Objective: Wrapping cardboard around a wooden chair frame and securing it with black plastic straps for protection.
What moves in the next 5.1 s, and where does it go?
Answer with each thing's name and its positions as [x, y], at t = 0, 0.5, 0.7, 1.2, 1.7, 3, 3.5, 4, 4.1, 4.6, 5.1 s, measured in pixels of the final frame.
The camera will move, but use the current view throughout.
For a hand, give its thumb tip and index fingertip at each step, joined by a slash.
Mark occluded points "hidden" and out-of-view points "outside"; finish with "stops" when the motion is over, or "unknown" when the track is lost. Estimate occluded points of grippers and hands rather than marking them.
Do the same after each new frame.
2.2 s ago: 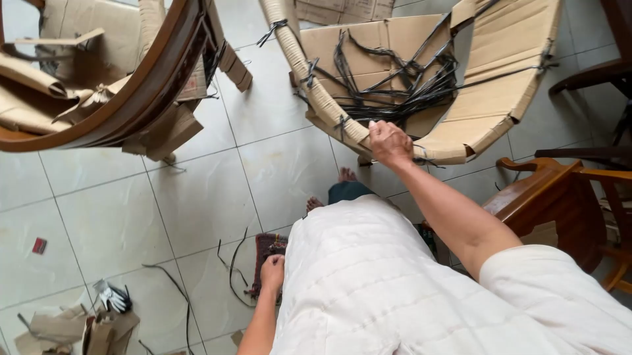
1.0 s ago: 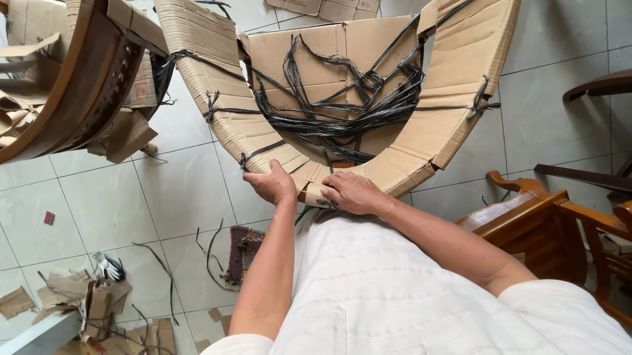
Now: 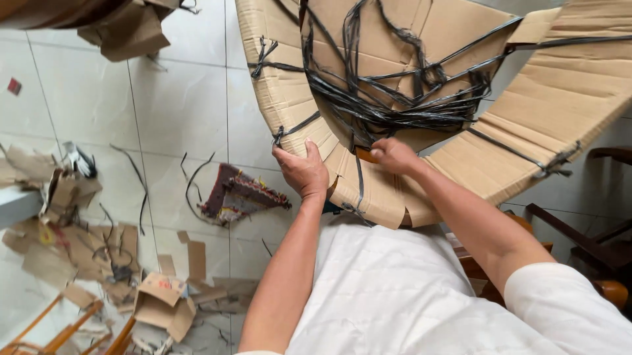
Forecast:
cardboard-wrapped chair: [400, 99] [401, 102] [401, 102] [397, 92] [395, 90] [377, 70] stops
black plastic strap: hidden hidden [383, 117] [409, 96] [470, 124] [519, 227] [518, 234] [584, 225] [569, 201] [515, 99] [550, 97]
left hand: [309, 143]/[277, 143] [304, 141]/[275, 146] [305, 139]/[273, 144] [306, 139]/[275, 143] [310, 140]/[269, 135] [466, 152]/[471, 162] [533, 229]/[530, 225] [516, 121]/[511, 136] [516, 108]/[508, 115] [513, 74]/[505, 92] [491, 51]/[487, 55]
right hand: [372, 153]/[371, 147] [383, 122]/[382, 115] [383, 120]/[383, 113] [417, 114]/[423, 95] [471, 145]/[473, 123] [558, 266]/[542, 268] [518, 244]/[507, 226] outside/[624, 198] [614, 175]/[604, 172] [505, 99]/[500, 95] [567, 100]/[552, 112]

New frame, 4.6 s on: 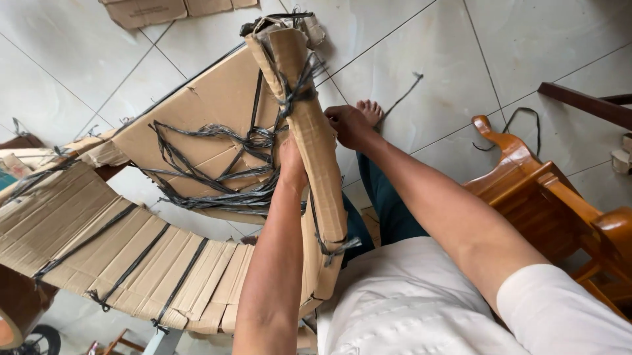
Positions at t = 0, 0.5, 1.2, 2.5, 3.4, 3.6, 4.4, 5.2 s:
black plastic strap: [331, 123] [340, 121] [339, 180] [310, 181] [317, 176] [316, 171] [327, 196] [315, 173]
left hand: [291, 126]/[311, 133] [246, 139]/[249, 142] [330, 173]/[334, 166] [298, 154]/[307, 164] [316, 177]/[311, 178] [300, 181]/[297, 184] [337, 180]/[336, 171] [308, 159]/[308, 150]
right hand: [327, 124]/[321, 122] [352, 119]/[356, 132] [361, 190]/[369, 187] [326, 200]/[325, 201] [334, 176]/[328, 168] [352, 163]/[355, 165] [324, 207]/[327, 209] [319, 183]/[320, 179]

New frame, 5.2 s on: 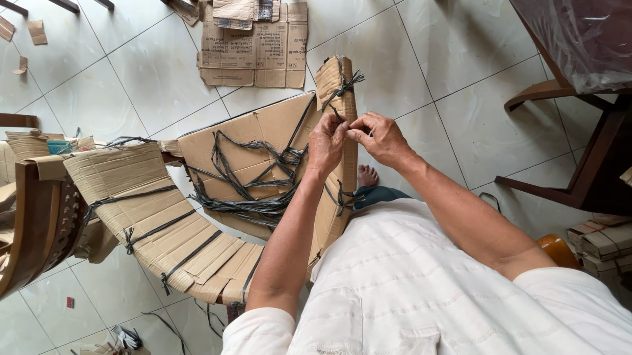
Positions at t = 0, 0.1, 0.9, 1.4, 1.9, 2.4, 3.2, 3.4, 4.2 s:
left hand: [343, 123]/[344, 118] [341, 127]/[337, 114] [347, 137]/[341, 119] [346, 137]/[341, 124] [344, 139]/[346, 133] [346, 136]/[347, 135] [327, 158]/[325, 149] [310, 205]/[308, 202] [302, 203]/[302, 199]
right hand: [350, 131]/[350, 129] [350, 128]/[352, 129] [353, 129]/[350, 129] [352, 132]/[350, 131] [355, 129]/[352, 132] [354, 130]/[353, 132] [380, 127]/[377, 122] [384, 132]/[376, 128] [318, 154]/[307, 154]

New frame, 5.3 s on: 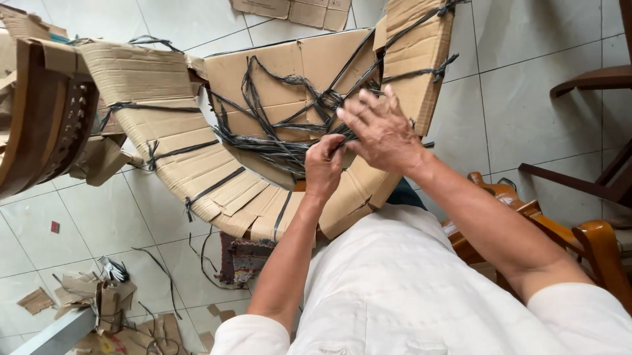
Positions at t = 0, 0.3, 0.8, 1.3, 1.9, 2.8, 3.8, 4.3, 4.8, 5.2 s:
black plastic strap: [341, 145] [358, 149] [423, 160] [424, 168] [401, 173] [399, 175] [407, 183] [403, 183] [403, 185] [408, 187]
left hand: [345, 146]/[345, 137] [331, 162]/[331, 164] [292, 164]/[293, 179] [295, 157]/[299, 163] [264, 167]/[271, 176] [257, 163]/[259, 175] [271, 169]/[272, 184] [270, 176]/[274, 192] [268, 178]/[272, 194] [279, 182]/[283, 198]
right hand: [343, 140]/[339, 112] [395, 136]/[388, 148] [560, 156]/[539, 163] [541, 178]/[523, 180] [516, 173]/[501, 179] [512, 171]/[496, 179] [505, 178]/[495, 187] stops

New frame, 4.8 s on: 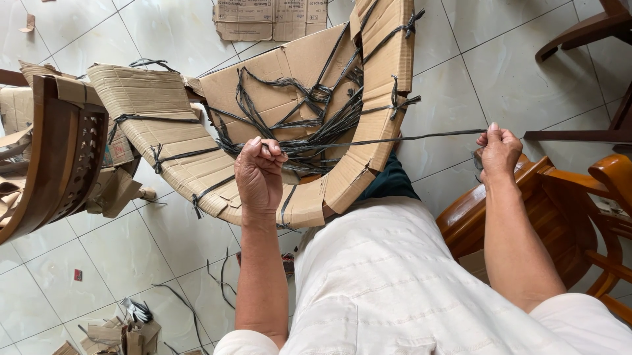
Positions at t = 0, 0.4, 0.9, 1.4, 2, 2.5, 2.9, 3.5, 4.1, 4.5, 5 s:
black plastic strap: [395, 139] [400, 140] [403, 173] [448, 167] [433, 126] [361, 94] [352, 100] [420, 72] [401, 51] [408, 51] [420, 43]
left hand: [260, 142]/[266, 155] [269, 141]/[275, 155] [412, 179]/[410, 194] [404, 182]/[398, 197] [351, 110]/[355, 115] [364, 79]/[370, 94] [340, 95]/[346, 97] [356, 46]/[361, 49] [399, 50]/[405, 45] [410, 61]/[413, 60] [419, 33]/[415, 63]
right hand: [495, 124]/[487, 134] [498, 127]/[490, 137] [405, 154]/[377, 167] [513, 112]/[501, 105] [437, 89]/[433, 85] [412, 113]/[407, 118] [414, 101]/[412, 108] [440, 77]/[437, 89] [407, 61]/[415, 69] [411, 36]/[416, 46] [437, 22]/[427, 20]

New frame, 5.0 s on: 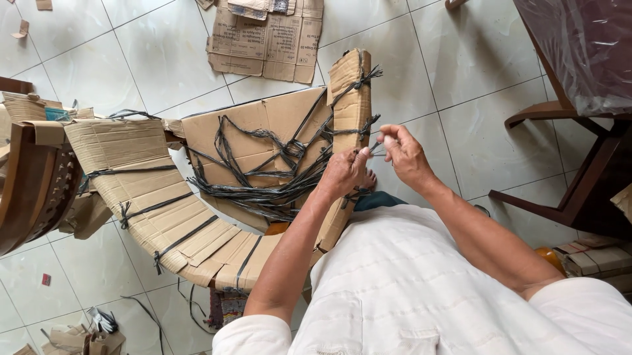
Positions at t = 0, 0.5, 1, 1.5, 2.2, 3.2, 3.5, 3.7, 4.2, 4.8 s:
black plastic strap: [373, 150] [363, 150] [361, 151] [365, 155] [358, 155] [356, 159] stops
left hand: [371, 146]/[370, 163] [361, 146]/[361, 172] [359, 142]/[365, 166] [359, 143]/[364, 158] [354, 141]/[362, 155] [360, 136]/[359, 155] [356, 142]/[350, 142] [349, 150]/[348, 143] [357, 170]/[351, 165] [355, 165]/[354, 165]
right hand: [389, 137]/[381, 131] [369, 145]/[369, 147] [363, 153]/[360, 146] [375, 148]/[374, 160] [361, 162]/[356, 147] [361, 165]/[360, 164] [362, 168]/[362, 170] [359, 166]/[355, 173] [359, 160]/[361, 166] [361, 155]/[361, 161]

